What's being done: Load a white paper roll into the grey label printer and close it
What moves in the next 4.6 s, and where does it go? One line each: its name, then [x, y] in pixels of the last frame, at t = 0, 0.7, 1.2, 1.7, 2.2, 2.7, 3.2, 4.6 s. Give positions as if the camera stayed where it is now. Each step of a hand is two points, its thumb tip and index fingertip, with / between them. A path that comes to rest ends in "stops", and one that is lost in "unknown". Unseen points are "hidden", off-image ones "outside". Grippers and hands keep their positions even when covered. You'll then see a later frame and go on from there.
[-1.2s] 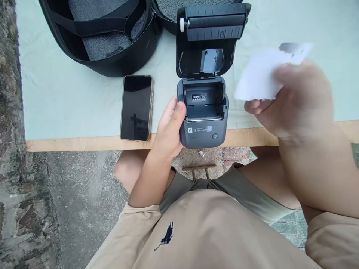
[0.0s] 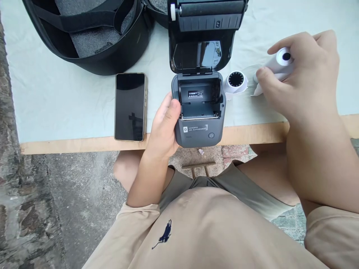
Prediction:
grey label printer: [199, 109] [199, 110] [199, 111] [198, 113] [198, 115] [198, 114] [198, 114] [191, 109]
white paper roll with narrow core: [277, 66] [298, 41] [214, 93] [207, 96] [203, 112] [205, 102] [200, 107] [192, 107]
left hand: [167, 94]/[192, 87] [173, 97]/[192, 88] [179, 96]/[192, 87] [185, 104]/[192, 87] [187, 106]/[192, 90] [186, 105]/[190, 88] [187, 106]/[190, 88] [191, 122]/[182, 92]
right hand: [258, 74]/[269, 51] [291, 46]/[298, 9] [224, 102]/[202, 64] [225, 99]/[196, 87] [210, 115]/[193, 108] [212, 103]/[198, 94] [216, 104]/[207, 108] [202, 128]/[205, 80]

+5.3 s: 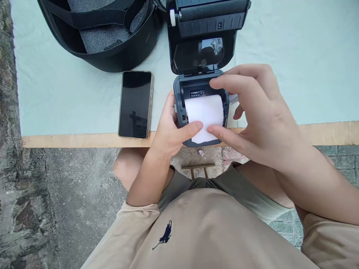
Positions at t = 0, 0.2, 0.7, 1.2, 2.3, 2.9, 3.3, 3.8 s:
grey label printer: [201, 110] [202, 110] [205, 107] [205, 111] [206, 111] [204, 109] [206, 109] [209, 112]
left hand: [200, 125]/[190, 91] [203, 127]/[192, 92] [206, 135]/[192, 92] [191, 122]/[193, 90] [190, 108]/[199, 90] [170, 93]/[197, 93] [173, 91]/[196, 88] [184, 93]/[202, 85]
right hand: [211, 129]/[210, 87] [217, 125]/[218, 85] [229, 100]/[222, 75] [223, 120]/[214, 106] [219, 119]/[221, 101] [223, 118]/[217, 96] [223, 124]/[216, 95] unknown

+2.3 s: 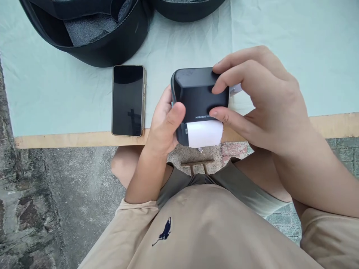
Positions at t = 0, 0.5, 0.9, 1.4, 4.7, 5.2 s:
white paper roll with narrow core: hidden hidden hidden [204, 99] [285, 53] [285, 53]
left hand: [181, 102]/[193, 83] [162, 87]/[190, 86] [165, 84]/[189, 80] [176, 87]/[195, 78] [167, 84]/[192, 77] [172, 85]/[192, 72]
right hand: [214, 114]/[215, 94] [218, 112]/[210, 89] [217, 119]/[209, 87] unknown

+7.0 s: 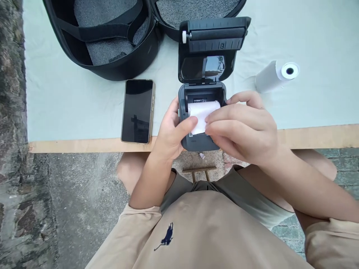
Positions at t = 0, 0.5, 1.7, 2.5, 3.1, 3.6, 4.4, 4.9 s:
grey label printer: [202, 117] [201, 114] [207, 112] [211, 119] [212, 114] stops
left hand: [194, 114]/[195, 98] [202, 128]/[194, 99] [210, 139]/[187, 91] [198, 128]/[194, 88] [154, 114]/[126, 81] [156, 117]/[123, 82] [140, 126]/[112, 90] [139, 125]/[115, 90]
right hand: [214, 128]/[210, 131] [213, 126]/[223, 94] [242, 102]/[244, 50] [218, 131]/[222, 88] [216, 125]/[223, 86] stops

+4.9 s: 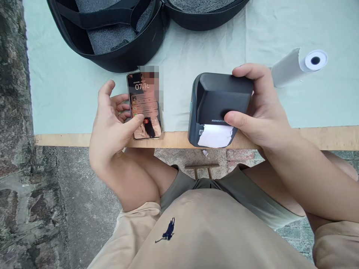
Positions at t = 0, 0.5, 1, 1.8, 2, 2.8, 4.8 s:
left hand: [141, 120]/[116, 81] [131, 109]/[129, 87] unknown

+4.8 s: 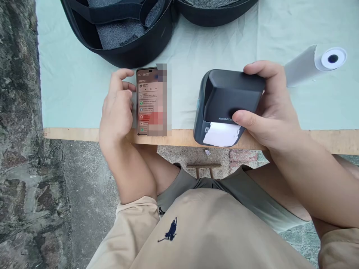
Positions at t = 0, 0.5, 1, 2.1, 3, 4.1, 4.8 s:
left hand: [127, 98]/[134, 75] [135, 116]/[143, 100] [135, 114]/[130, 100] [112, 89]/[124, 100] [115, 95]/[116, 82] [118, 103]/[135, 91] [113, 104]/[130, 88]

